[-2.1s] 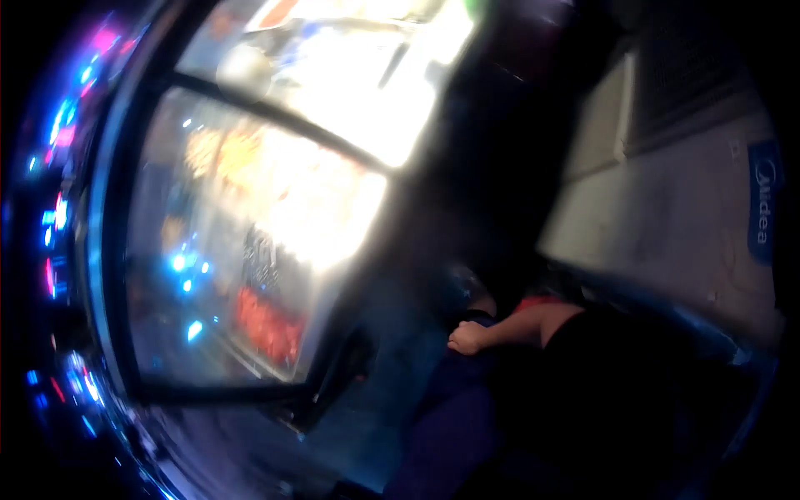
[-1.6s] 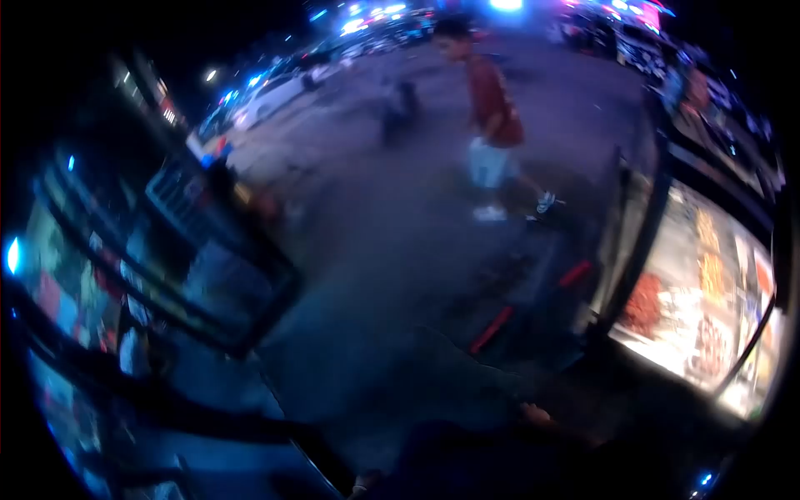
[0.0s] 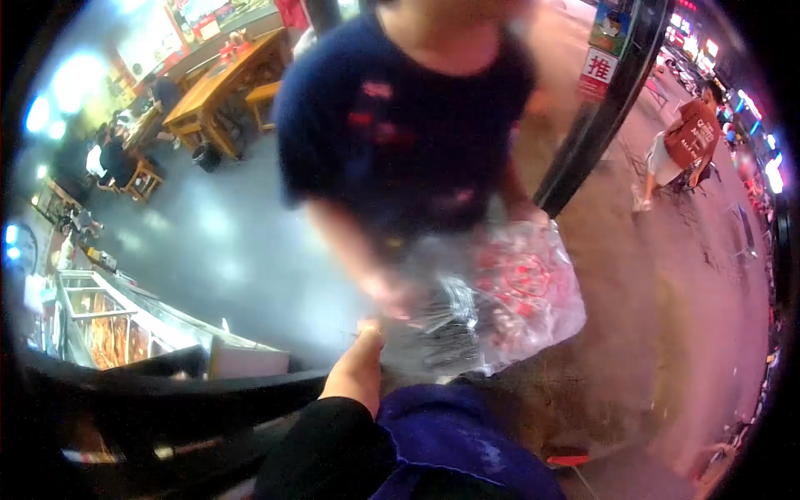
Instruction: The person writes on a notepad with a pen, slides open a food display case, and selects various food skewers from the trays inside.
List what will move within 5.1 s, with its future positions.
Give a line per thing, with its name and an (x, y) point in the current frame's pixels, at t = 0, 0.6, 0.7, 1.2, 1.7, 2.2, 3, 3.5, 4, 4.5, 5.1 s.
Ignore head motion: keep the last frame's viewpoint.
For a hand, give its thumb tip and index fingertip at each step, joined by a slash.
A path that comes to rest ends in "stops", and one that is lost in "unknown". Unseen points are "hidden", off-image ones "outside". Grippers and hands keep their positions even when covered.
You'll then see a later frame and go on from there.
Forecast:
small white notepad: hidden hidden hidden hidden hidden (60, 343) (122, 180) (261, 160) (473, 193) (597, 485) outside
blue pen: hidden hidden hidden hidden hidden hidden (116, 199) (230, 173) (484, 186) outside hidden
left hand: (378, 322)/(379, 318) (318, 346)/(316, 350) (303, 335)/(303, 336) (183, 234)/(184, 233) (64, 283)/(62, 285) (55, 349)/(54, 356) (117, 188)/(108, 196) (267, 152)/(267, 170) (488, 177)/(489, 202) (611, 481)/(603, 498) outside
right hand: (667, 412)/(674, 415) (495, 287)/(504, 284) (449, 256)/(458, 252) (292, 166)/(297, 162) (89, 262)/(87, 265) (56, 318)/(56, 324) (122, 193)/(118, 190) (232, 164)/(235, 159) (455, 201)/(475, 180) (572, 496)/(572, 498) unknown

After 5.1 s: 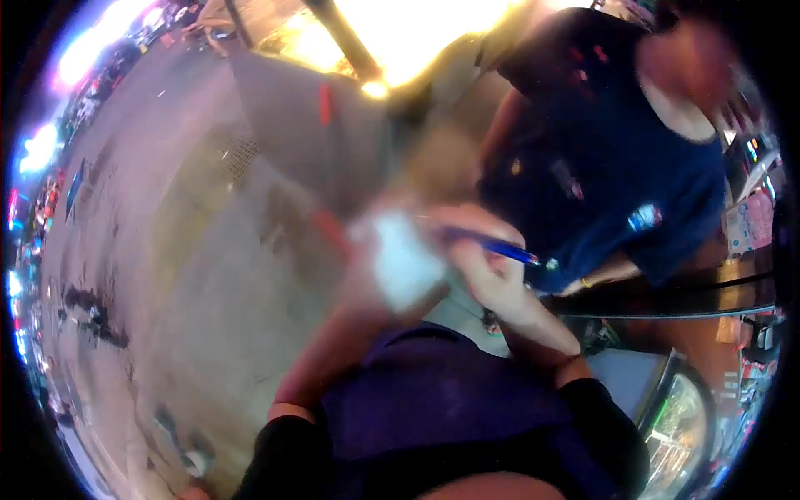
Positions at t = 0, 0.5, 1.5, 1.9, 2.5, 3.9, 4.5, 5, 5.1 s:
small white notepad: (402, 260) (389, 76) (521, 15) outside outside outside outside stops
blue pen: (490, 244) (413, 62) (539, 15) outside outside outside outside stops
left hand: (367, 226)/(402, 202) (371, 45)/(408, 52) outside/(518, 10) outside outside outside outside stops
right hand: (448, 243)/(437, 215) (383, 64)/(387, 61) (519, 11)/(522, 10) outside outside outside outside stops

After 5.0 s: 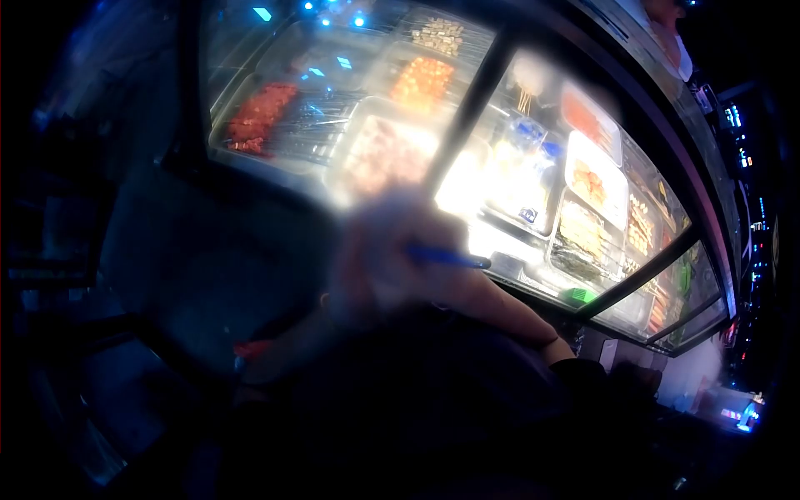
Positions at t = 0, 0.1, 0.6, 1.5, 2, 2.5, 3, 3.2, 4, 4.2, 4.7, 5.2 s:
small white notepad: (381, 256) (383, 256) (412, 253) (446, 251) (442, 246) (429, 242) (437, 246) (438, 246) (430, 251) (418, 247) hidden hidden
blue pen: (448, 257) (460, 253) (494, 260) (504, 279) (493, 269) (497, 267) (494, 278) stops
left hand: (342, 210)/(394, 191) (341, 214)/(391, 195) (368, 211)/(413, 206) (418, 220)/(459, 235) (414, 202)/(474, 218) (409, 218)/(457, 229) (419, 209)/(469, 224) (425, 203)/(479, 225) (405, 206)/(464, 222) (389, 212)/(449, 231) unknown
right hand: (380, 249)/(406, 242) (385, 249)/(412, 243) (436, 250)/(456, 248) (477, 267)/(483, 256) (439, 254)/(456, 253) (453, 248)/(472, 249) (447, 255)/(471, 255) (445, 257)/(470, 258) (436, 263)/(462, 265) stops

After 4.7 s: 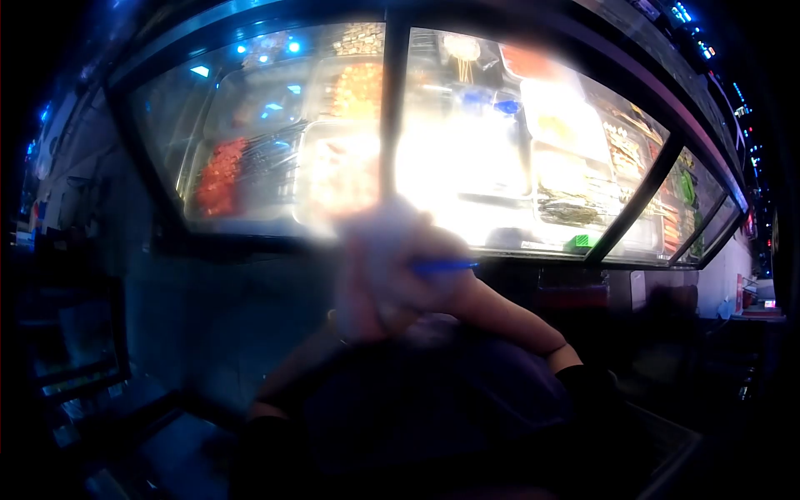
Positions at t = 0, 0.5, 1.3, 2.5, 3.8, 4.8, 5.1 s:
blue pen: (444, 266) (447, 271) (451, 272) (460, 261) (452, 275) (460, 265) (463, 265)
right hand: (388, 268)/(410, 262) (389, 266)/(411, 261) (401, 262)/(421, 260) (407, 254)/(427, 250) (401, 276)/(422, 270) (399, 254)/(417, 249) (402, 255)/(421, 250)

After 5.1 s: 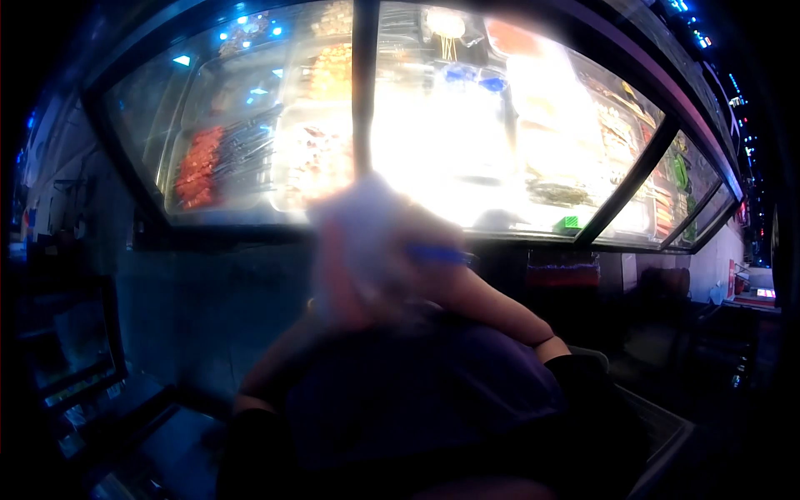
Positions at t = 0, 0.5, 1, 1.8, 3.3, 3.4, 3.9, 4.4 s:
small white notepad: (362, 237) (362, 236) (359, 239) (362, 238) (381, 260) (379, 263) (379, 265) hidden
blue pen: (438, 254) (439, 270) (435, 274) (438, 266) (435, 232) (431, 238) (432, 247) (436, 242)
left hand: (318, 217)/(388, 207) (316, 217)/(374, 206) (320, 220)/(367, 206) (336, 218)/(367, 212) (322, 223)/(403, 213) (324, 224)/(401, 218) (326, 230)/(398, 223) unknown
right hand: (372, 245)/(391, 238) (377, 266)/(398, 259) (375, 269)/(397, 266) (379, 262)/(396, 257) (384, 221)/(397, 216) (380, 222)/(393, 218) stops

